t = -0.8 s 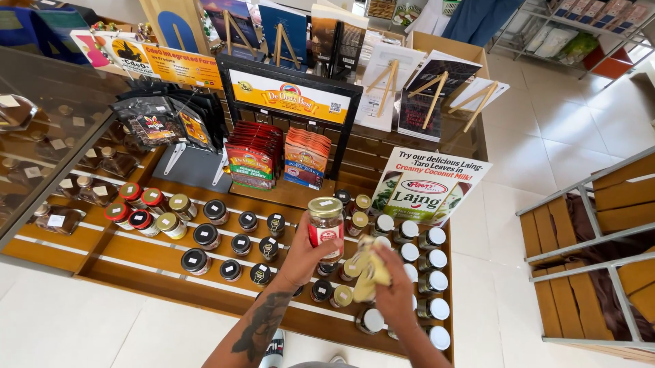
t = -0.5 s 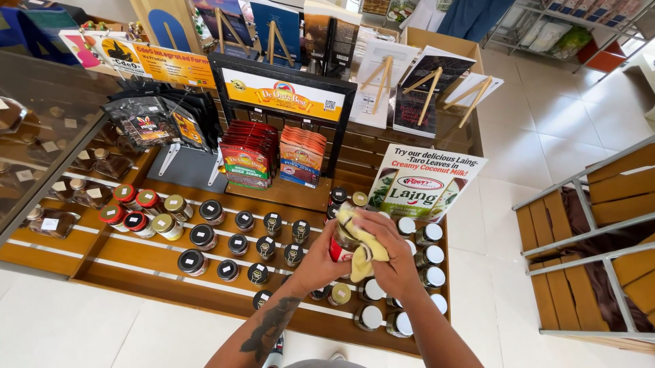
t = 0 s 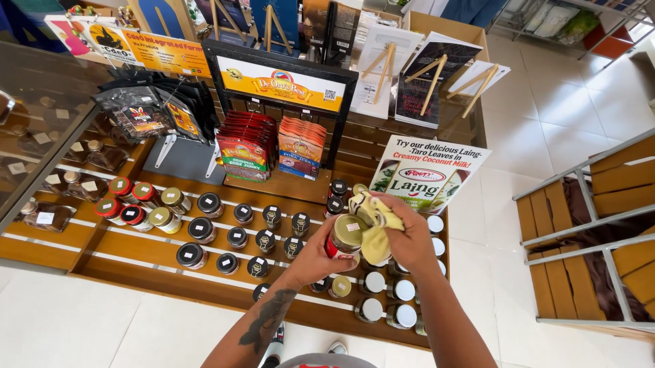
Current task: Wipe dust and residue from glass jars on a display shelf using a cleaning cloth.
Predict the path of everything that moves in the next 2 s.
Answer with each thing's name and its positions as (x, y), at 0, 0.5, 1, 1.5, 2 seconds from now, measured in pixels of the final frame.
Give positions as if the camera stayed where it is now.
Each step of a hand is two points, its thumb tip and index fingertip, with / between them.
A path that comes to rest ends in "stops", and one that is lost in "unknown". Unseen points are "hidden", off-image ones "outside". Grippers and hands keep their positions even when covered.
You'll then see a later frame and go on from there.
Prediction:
glass jar with gold lid and red label: (345, 237) (343, 223) (362, 235) (373, 237) (365, 234)
yellow cleaning cloth: (376, 232) (372, 270) (408, 264) (406, 263) (388, 257)
left hand: (356, 263)/(352, 217) (354, 249)/(350, 208) (366, 260)/(366, 218) (353, 266)/(349, 230) (340, 280)/(347, 259)
right hand: (385, 230)/(369, 204) (372, 255)/(362, 236) (371, 256)/(367, 208) (377, 251)/(378, 220) (367, 246)/(371, 221)

